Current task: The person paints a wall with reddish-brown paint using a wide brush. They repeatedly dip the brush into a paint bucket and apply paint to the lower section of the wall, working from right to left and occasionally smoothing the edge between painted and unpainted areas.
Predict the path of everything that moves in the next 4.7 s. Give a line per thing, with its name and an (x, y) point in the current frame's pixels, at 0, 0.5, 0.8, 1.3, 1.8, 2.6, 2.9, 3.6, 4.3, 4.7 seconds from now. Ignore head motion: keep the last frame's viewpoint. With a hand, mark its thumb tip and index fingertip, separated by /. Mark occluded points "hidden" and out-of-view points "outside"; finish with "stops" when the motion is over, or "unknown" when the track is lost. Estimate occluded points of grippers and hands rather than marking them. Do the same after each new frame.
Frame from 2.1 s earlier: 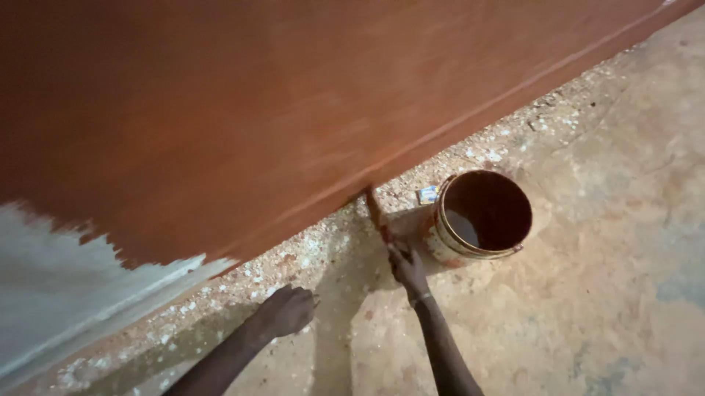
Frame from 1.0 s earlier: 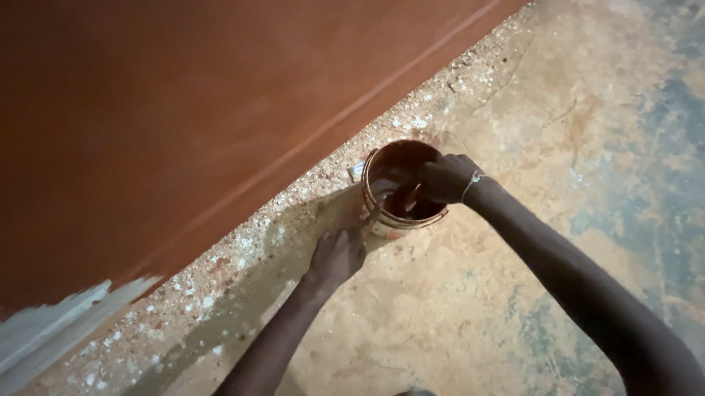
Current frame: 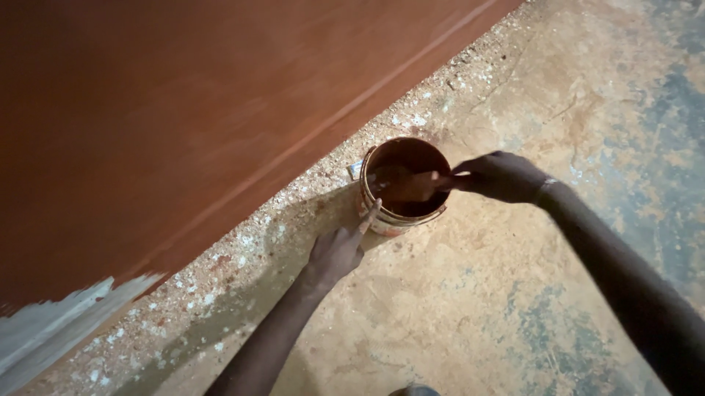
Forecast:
wide paintbrush: (427, 184) (486, 183) (502, 180) (465, 177) (479, 178) (514, 179) (482, 164) (482, 182) (486, 161) (473, 184)
left hand: (356, 247)/(368, 213) (357, 243)/(358, 230) (359, 243)/(371, 211) (360, 243)/(369, 216) (359, 245)/(359, 233) (361, 245)/(362, 229) (357, 243)/(368, 213) (361, 244)/(361, 232) (362, 245)/(363, 228) (361, 241)/(376, 209)
right hand: (449, 184)/(455, 181) (536, 188)/(528, 176) (552, 184)/(542, 172) (510, 173)/(507, 185) (532, 178)/(518, 171) (561, 172)/(560, 169) (538, 172)/(526, 169) (518, 174)/(524, 196) (532, 172)/(517, 164) (523, 189)/(504, 176)

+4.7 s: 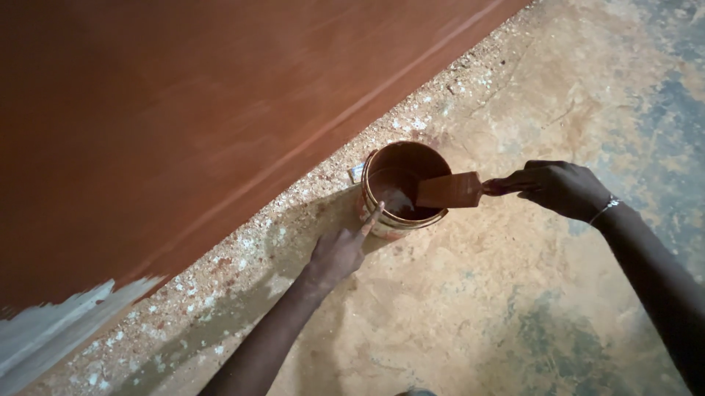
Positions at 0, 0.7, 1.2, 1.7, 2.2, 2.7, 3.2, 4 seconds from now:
wide paintbrush: (471, 189) (501, 185) (480, 172) (501, 188) (462, 179) (497, 179) (485, 165) (519, 135)
left hand: (359, 246)/(374, 213) (361, 246)/(379, 208) (358, 247)/(378, 208) (361, 247)/(376, 210) (361, 250)/(363, 234) (360, 248)/(377, 211) (364, 245)/(380, 207) (361, 247)/(373, 217)
right hand: (521, 194)/(502, 181) (562, 181)/(538, 175) (539, 178)/(519, 172) (542, 180)/(542, 193) (517, 189)/(499, 177) (558, 181)/(547, 169) (552, 177)/(531, 165) (573, 152)/(564, 143)

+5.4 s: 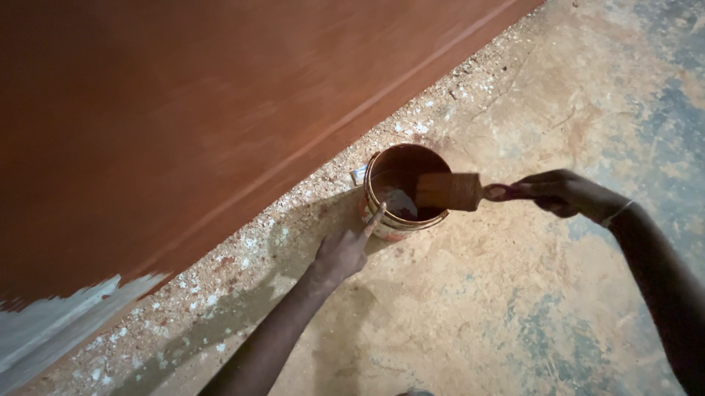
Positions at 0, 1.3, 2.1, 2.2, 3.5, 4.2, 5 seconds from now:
wide paintbrush: (473, 191) (491, 190) (269, 243) (263, 247) (302, 268) (230, 284) (202, 299)
left hand: (362, 250)/(379, 208) (360, 249)/(379, 206) (232, 320)/(221, 324) (221, 322)/(211, 329) (227, 306)/(226, 297) (125, 382)/(112, 346) (128, 377)/(111, 342)
right hand: (527, 186)/(513, 191) (550, 197)/(535, 183) (325, 254)/(321, 258) (311, 268)/(309, 273) (317, 301)/(314, 311) (243, 312)/(242, 326) (214, 330)/(216, 339)

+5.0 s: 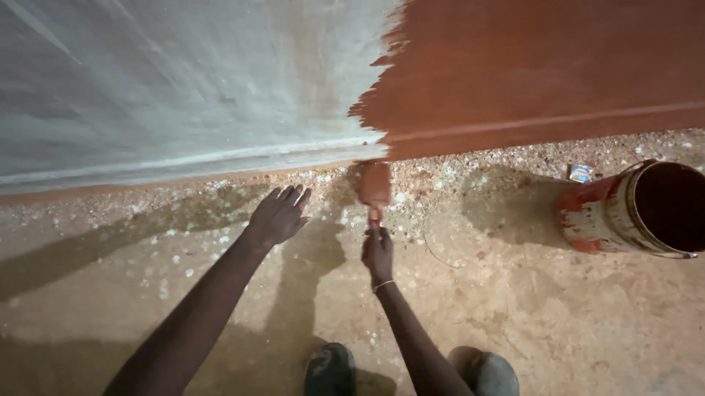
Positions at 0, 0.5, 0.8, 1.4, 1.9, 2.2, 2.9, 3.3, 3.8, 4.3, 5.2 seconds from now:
wide paintbrush: (374, 198) (401, 200) (327, 211) (316, 208) (337, 196) (349, 193) (351, 194) (323, 204) (409, 191) (455, 193) (337, 199)
left hand: (305, 219)/(307, 189) (294, 214)/(299, 193) (294, 218)/(294, 199) (285, 219)/(284, 205) (286, 222)/(286, 206) (282, 216)/(282, 204) (277, 220)/(276, 222) (287, 220)/(288, 220) (299, 218)/(297, 218) (302, 217)/(300, 217) (275, 226)/(276, 202)
right hand: (371, 226)/(366, 234) (390, 219)/(383, 228) (346, 233)/(344, 244) (338, 228)/(336, 237) (342, 220)/(341, 232) (359, 218)/(356, 228) (355, 218)/(350, 227) (340, 226)/(337, 236) (404, 216)/(398, 223) (445, 212)/(438, 224) (348, 227)/(346, 239)

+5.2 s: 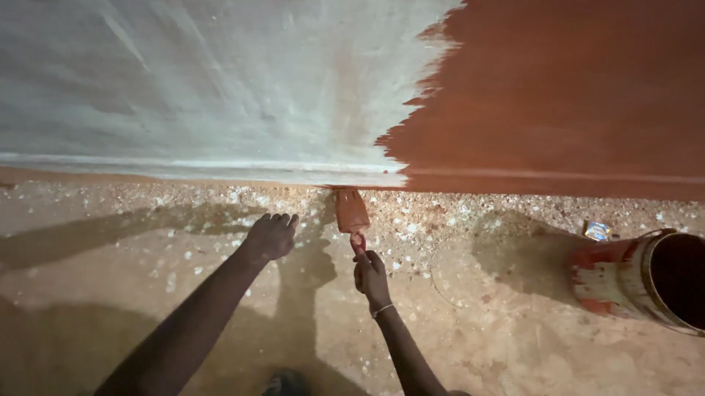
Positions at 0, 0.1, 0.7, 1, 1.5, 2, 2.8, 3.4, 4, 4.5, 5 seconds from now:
wide paintbrush: (355, 223) (361, 225) (341, 223) (381, 226) (372, 231) (350, 219) (369, 233) (344, 228) (347, 235) (339, 224) (334, 224)
left hand: (290, 239)/(294, 217) (290, 240)/(295, 217) (284, 243)/(285, 227) (288, 246)/(289, 228) (279, 237)/(277, 229) (273, 240)/(270, 238) (277, 246)/(274, 243) (264, 246)/(262, 245) (258, 243)/(256, 245) (264, 245)/(261, 243) (273, 242)/(271, 236)
right hand: (361, 252)/(357, 264) (368, 253)/(362, 262) (350, 251)/(345, 259) (376, 244)/(367, 262) (365, 249)/(362, 260) (349, 243)/(344, 253) (358, 254)/(354, 261) (337, 251)/(335, 261) stops

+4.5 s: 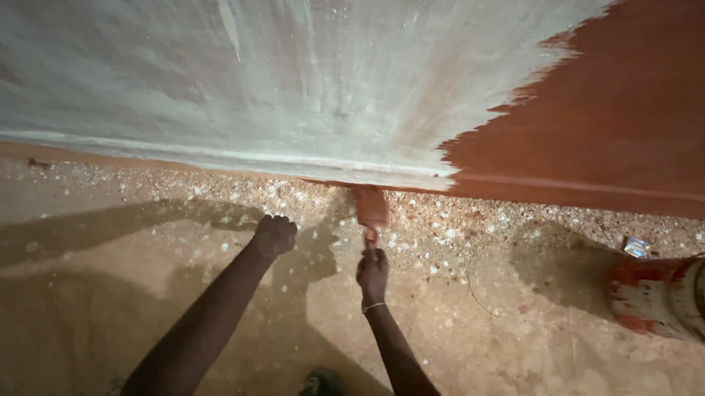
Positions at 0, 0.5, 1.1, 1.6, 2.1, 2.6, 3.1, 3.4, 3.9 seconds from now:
wide paintbrush: (372, 220) (367, 219) (415, 231) (438, 229) (421, 221) (404, 228) (441, 220) (518, 245) (469, 216)
left hand: (290, 237)/(287, 235) (302, 235)/(300, 229) (336, 241)/(337, 203) (333, 239)/(338, 204) (332, 243)/(338, 208) (342, 240)/(349, 207) (349, 237)/(359, 208) (354, 237)/(365, 207) (360, 245)/(371, 216)
right hand: (370, 245)/(364, 255) (371, 247)/(367, 256) (407, 251)/(401, 261) (434, 249)/(427, 259) (421, 249)/(415, 252) (420, 254)/(416, 259) (445, 254)/(444, 255) (494, 267)/(494, 271) (462, 259)/(468, 246)

